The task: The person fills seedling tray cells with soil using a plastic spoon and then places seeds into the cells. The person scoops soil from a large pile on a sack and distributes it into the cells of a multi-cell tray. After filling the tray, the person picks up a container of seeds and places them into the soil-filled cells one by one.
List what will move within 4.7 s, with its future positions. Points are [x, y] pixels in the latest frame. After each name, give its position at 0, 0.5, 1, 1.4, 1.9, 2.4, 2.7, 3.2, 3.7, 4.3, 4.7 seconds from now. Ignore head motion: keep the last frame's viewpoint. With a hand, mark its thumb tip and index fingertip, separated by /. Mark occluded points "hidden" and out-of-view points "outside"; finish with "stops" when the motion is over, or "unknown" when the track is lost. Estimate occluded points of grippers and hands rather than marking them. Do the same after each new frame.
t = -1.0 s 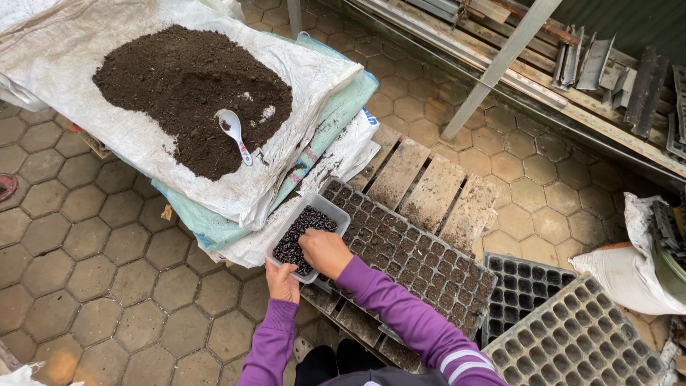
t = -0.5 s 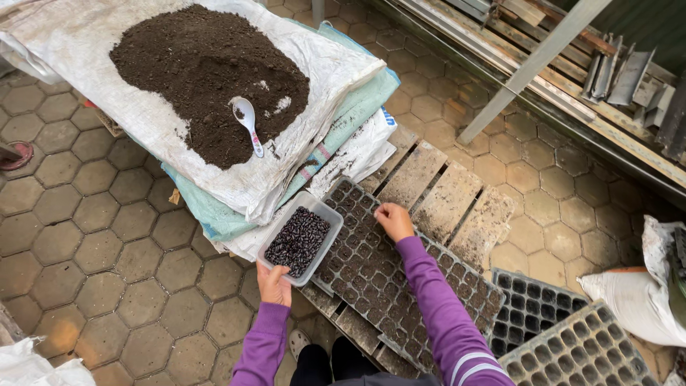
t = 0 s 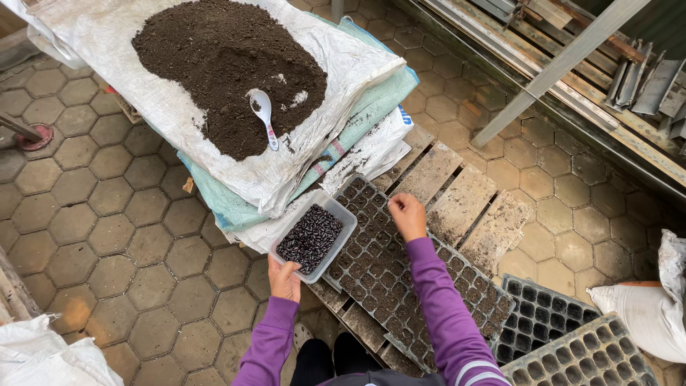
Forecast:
clear plastic container of black seeds: [313, 236] [332, 234] [335, 233] [318, 237] [311, 247] [296, 271] [286, 281] [279, 283] [286, 274] stops
left hand: [296, 263]/[279, 235] [312, 261]/[298, 229] [314, 257]/[302, 230] [300, 265]/[285, 235] [293, 275]/[278, 245] [279, 304]/[265, 275] [267, 313]/[256, 281] [259, 313]/[247, 281] [268, 305]/[255, 273] stops
right hand: [391, 202]/[392, 203] [333, 238]/[332, 235] [333, 235]/[336, 233] [391, 205]/[392, 204] [348, 228]/[346, 227] [284, 307]/[287, 305] [306, 293]/[307, 289] [350, 277]/[353, 277] [304, 292]/[303, 287] [276, 309]/[278, 307] [359, 265]/[361, 264]

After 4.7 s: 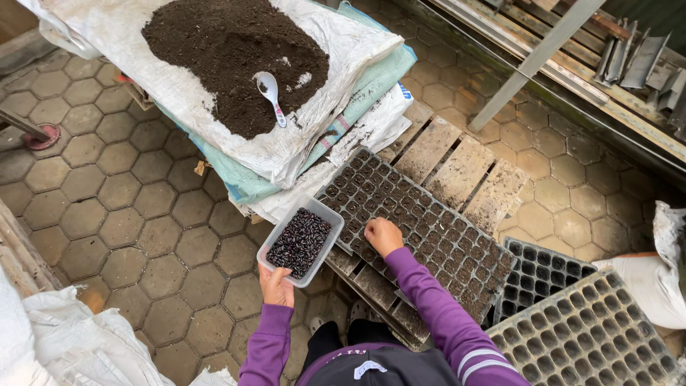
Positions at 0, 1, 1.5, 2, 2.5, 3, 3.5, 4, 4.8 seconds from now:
clear plastic container of black seeds: [300, 240] [311, 234] [314, 236] [314, 236] [325, 229] [331, 229] [318, 236] [316, 234] [321, 240]
left hand: [286, 269]/[270, 241] [296, 265]/[282, 237] [300, 266]/[285, 238] [300, 263]/[284, 237] [310, 259]/[295, 234] [314, 257]/[301, 232] [304, 264]/[287, 237] stops
right hand: [367, 231]/[369, 231] [305, 260]/[306, 258] [380, 214]/[382, 217] [379, 210]/[380, 210] [316, 259]/[318, 259] [329, 252]/[329, 249] [385, 210]/[388, 208] [321, 248]/[316, 243] [385, 196]/[386, 202]

